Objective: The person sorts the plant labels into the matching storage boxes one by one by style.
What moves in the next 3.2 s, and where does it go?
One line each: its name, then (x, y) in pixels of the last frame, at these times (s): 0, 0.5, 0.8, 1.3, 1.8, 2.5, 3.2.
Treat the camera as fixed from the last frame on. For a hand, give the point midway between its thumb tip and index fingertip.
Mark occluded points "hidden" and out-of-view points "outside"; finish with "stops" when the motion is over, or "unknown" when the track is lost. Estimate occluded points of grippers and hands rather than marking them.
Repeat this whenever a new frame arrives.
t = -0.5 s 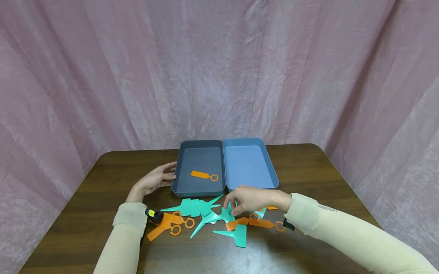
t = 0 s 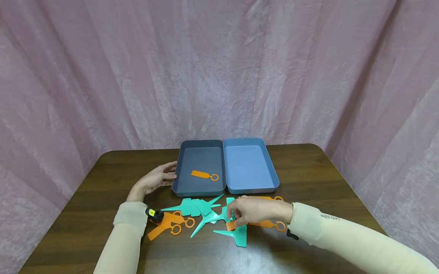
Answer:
green T-shaped plant label: (237, 235) (237, 235) (236, 235) (236, 232) (234, 231) (235, 211) (243, 181)
right hand: (230, 223) (234, 232) (234, 232) (235, 231) (235, 227) (237, 209) (241, 179)

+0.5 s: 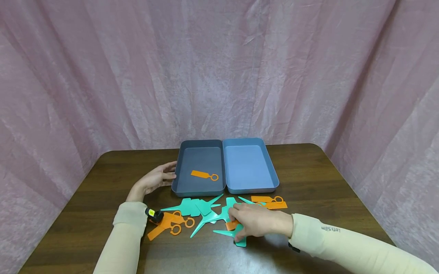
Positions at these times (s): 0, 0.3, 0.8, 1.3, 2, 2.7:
green T-shaped plant label: (236, 235) (236, 235) (235, 232) (234, 231) (235, 211) (243, 181)
right hand: (233, 232) (234, 232) (235, 231) (234, 227) (236, 209) (241, 179)

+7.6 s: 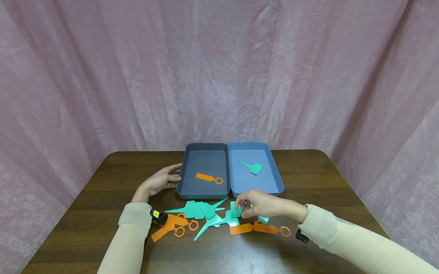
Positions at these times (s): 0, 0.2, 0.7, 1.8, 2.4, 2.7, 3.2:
orange ring-ended plant tag: (245, 228) (245, 228) (239, 229) (240, 230) (244, 220) (250, 214) (260, 195)
right hand: (237, 213) (236, 218) (234, 227) (238, 226) (239, 217) (241, 210) (251, 189)

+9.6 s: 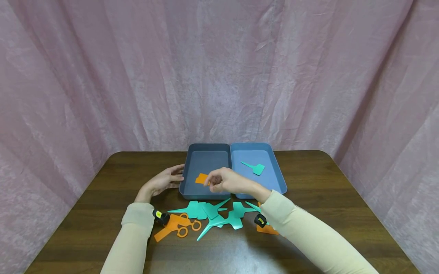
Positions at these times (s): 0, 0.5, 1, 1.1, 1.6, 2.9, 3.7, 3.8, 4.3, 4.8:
orange ring-ended plant tag: (171, 227) (171, 227) (171, 227) (171, 227) (171, 227) (178, 239) (180, 240) (180, 240) (182, 238) (190, 217)
right hand: (206, 187) (195, 199) (182, 217) (180, 220) (177, 233) (180, 238) (183, 237) (183, 237) (184, 233) (193, 214)

